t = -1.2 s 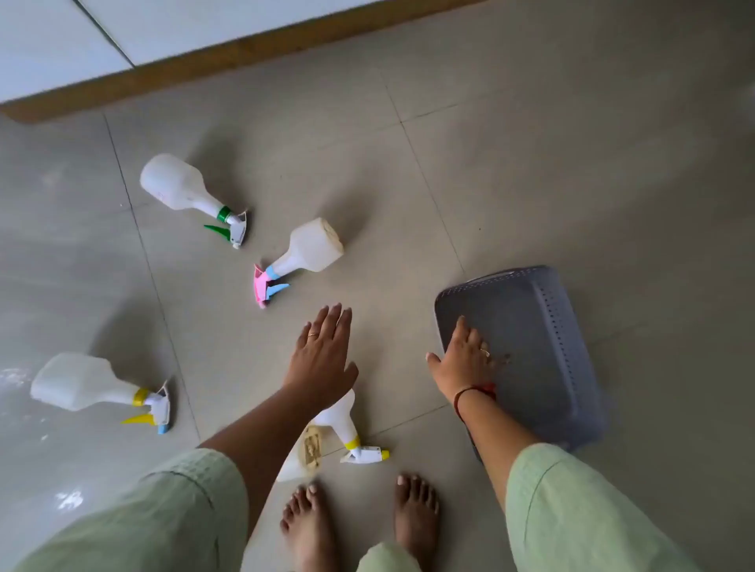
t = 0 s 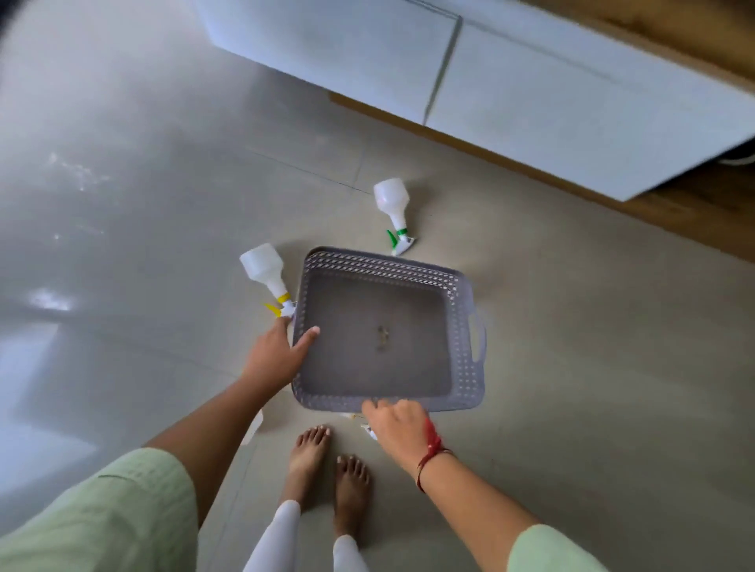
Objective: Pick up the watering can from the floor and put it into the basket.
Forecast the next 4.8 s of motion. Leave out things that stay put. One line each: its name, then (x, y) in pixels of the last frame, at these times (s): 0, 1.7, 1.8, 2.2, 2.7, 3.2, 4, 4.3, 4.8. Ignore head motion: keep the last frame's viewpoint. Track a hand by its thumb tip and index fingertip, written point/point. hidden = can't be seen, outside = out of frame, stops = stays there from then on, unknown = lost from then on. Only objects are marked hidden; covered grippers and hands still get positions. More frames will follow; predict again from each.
gray perforated plastic basket: (387, 331) hidden hidden (162, 368) stops
spray bottle with blue head and pink trigger: (251, 427) (251, 427) (252, 407) (253, 418) (219, 410) (140, 431) (147, 422) (150, 420) (156, 417)
right hand: (389, 462)/(386, 438) (255, 364)/(276, 348) (252, 360)/(272, 345) (254, 366)/(260, 360) (225, 393)/(238, 382) (106, 436)/(129, 426) (118, 448)/(131, 427) (144, 436)/(138, 423) (149, 435)/(142, 425)

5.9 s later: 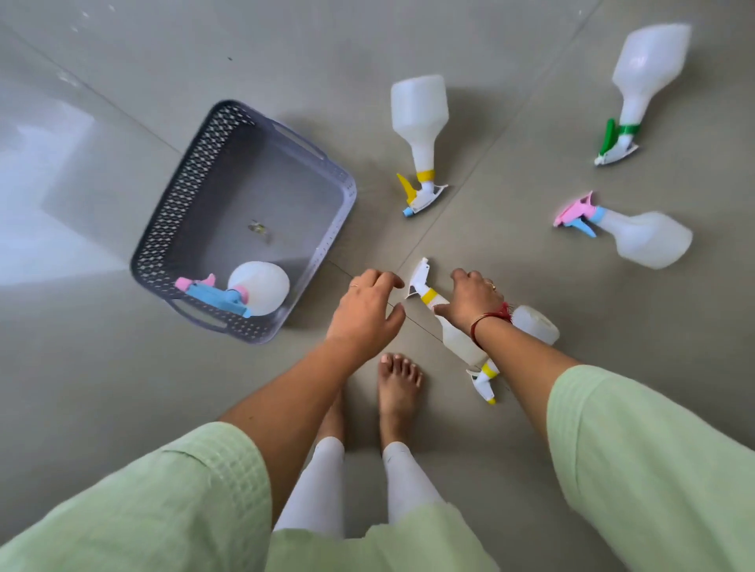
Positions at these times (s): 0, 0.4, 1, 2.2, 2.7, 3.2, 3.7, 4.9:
spray bottle with white head and yellow collar: (454, 330) (457, 311) (234, 158) (184, 258) stops
spray bottle with white head and yellow nozzle: (524, 336) (524, 336) (524, 336) (524, 336) (524, 347) (519, 340) (391, 281) (252, 242)
left hand: (398, 304)/(399, 283) (392, 310)/(394, 296) (189, 128)/(160, 132) (103, 248)/(73, 240) (412, 332)/(417, 318) (422, 345)/(427, 343) (430, 307)/(378, 304) (273, 292)/(292, 298)
right hand: (435, 305)/(455, 279) (446, 300)/(441, 291) (253, 182)/(243, 121) (340, 276)/(352, 248) (493, 379)/(514, 361) (468, 366)/(488, 376) (436, 322)/(447, 320) (232, 238)/(247, 222)

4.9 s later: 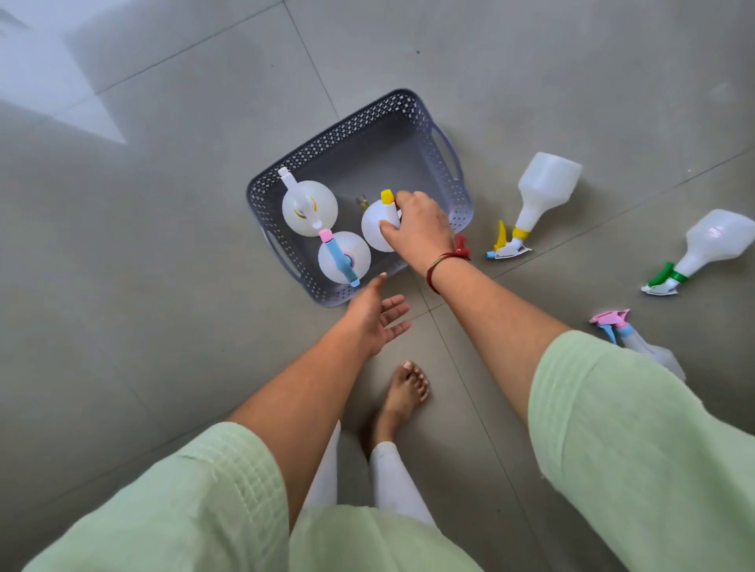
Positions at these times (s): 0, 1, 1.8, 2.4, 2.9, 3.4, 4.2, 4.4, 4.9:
spray bottle with yellow trigger and blue nozzle: (543, 195) (543, 195) (532, 197) (540, 93) (368, 153) (354, 184) (314, 177) stops
left hand: (388, 277)/(390, 286) (532, 276)/(527, 290) (507, 230)/(507, 236) (605, 96)/(563, 104) (398, 135)/(364, 127) (377, 160)/(351, 145) (636, 206)/(631, 175) (675, 244)/(660, 219) (628, 291)/(621, 278)
right hand: (385, 218)/(398, 209) (576, 293)/(585, 272) (521, 252)/(513, 230) (549, 144)/(541, 113) (434, 188)/(431, 109) (526, 239)/(506, 211) (627, 268)/(635, 239) (672, 325)/(680, 302) (639, 340)/(633, 330)

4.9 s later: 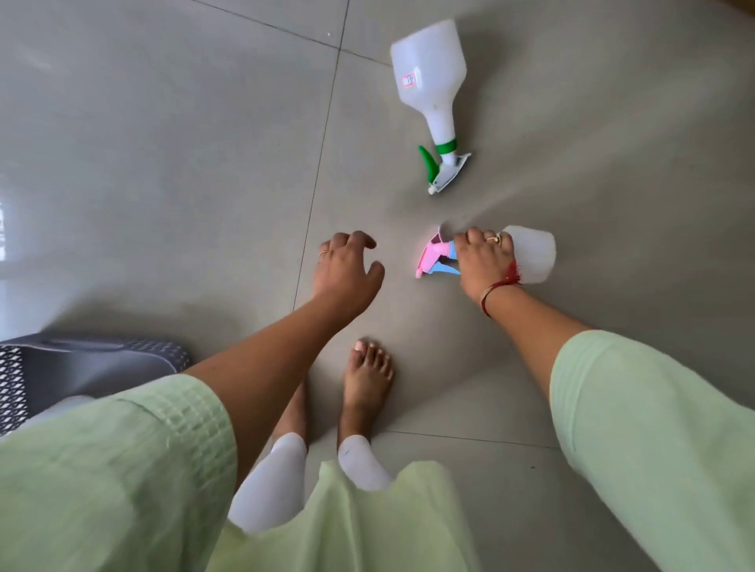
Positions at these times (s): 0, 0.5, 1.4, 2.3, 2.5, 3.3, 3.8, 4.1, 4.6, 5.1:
spray bottle with pink head and blue trigger: (505, 254) (390, 266) (54, 443) (116, 390) stops
spray bottle with green trigger: (433, 91) (433, 91) (433, 91) (433, 91) (433, 91) (433, 84) (359, 91) (162, 118) outside outside
left hand: (375, 261)/(368, 242) (305, 230)/(312, 278) outside (2, 368)/outside (116, 284)/(89, 242) (343, 233)/(337, 209) (297, 246)/(289, 220) (169, 278)/(151, 235) (78, 414)/(66, 389) outside
right hand: (470, 252)/(462, 240) (342, 280)/(342, 251) (219, 408)/(181, 356) (231, 328)/(222, 278) (257, 283)/(251, 229) (425, 169)/(466, 158) (368, 191)/(401, 173) (242, 238)/(278, 195) outside outside

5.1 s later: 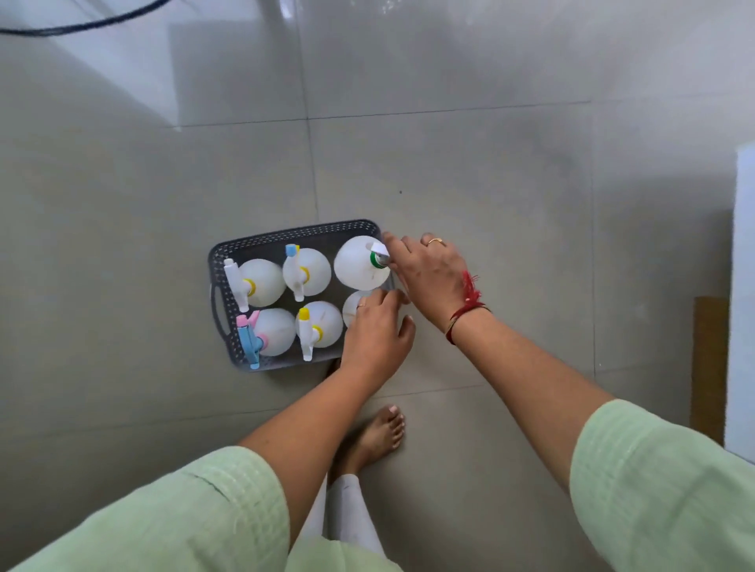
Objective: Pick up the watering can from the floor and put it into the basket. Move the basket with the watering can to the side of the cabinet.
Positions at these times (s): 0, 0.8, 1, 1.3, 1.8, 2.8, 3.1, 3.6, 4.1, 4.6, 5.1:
gray perforated plastic basket: (302, 295) (302, 295) (302, 295) (302, 295) (302, 295) (302, 295) (302, 295) (302, 295) (302, 295) (303, 292) (312, 314)
spray bottle with white head and yellow nozzle: (319, 326) (319, 326) (319, 326) (318, 327) (318, 323) (309, 329) (309, 329) (323, 321) (492, 415) stops
spray bottle with pink head and blue trigger: (357, 309) (357, 309) (357, 309) (365, 314) (363, 310) (356, 313) (362, 315) outside stops
spray bottle with green trigger: (365, 262) (343, 259) (350, 256) stops
left hand: (405, 317)/(400, 306) (270, 302)/(257, 274) (288, 324)/(274, 315) (323, 343)/(297, 356) (326, 335)/(303, 359) (291, 263)/(266, 286) (257, 298)/(209, 298) (264, 345)/(238, 328) (211, 317)/(174, 317) (222, 310)/(220, 305) (207, 329)/(213, 322)
right hand: (400, 265)/(393, 243) (360, 263)/(333, 250) (382, 261)/(373, 223) (350, 323)/(380, 330) (347, 322)/(384, 330) (342, 264)/(372, 292) (347, 311)/(393, 331) (294, 325)/(321, 327) (340, 289)/(378, 331) (389, 282)/(391, 289) (413, 304)/(419, 312)

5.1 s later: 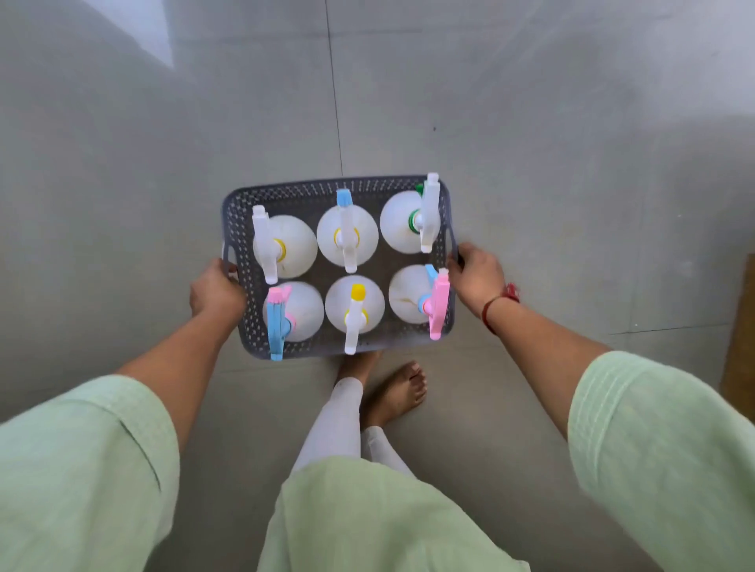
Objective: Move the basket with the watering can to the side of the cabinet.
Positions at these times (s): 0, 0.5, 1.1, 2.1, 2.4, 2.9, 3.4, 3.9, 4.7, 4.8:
gray perforated plastic basket: (340, 265) (475, 299) hidden outside outside outside outside (597, 490) (682, 559) (682, 559)
left hand: (227, 280)/(232, 273) (189, 231)/(208, 220) unknown
right hand: (450, 255)/(455, 264) outside/(728, 355) unknown

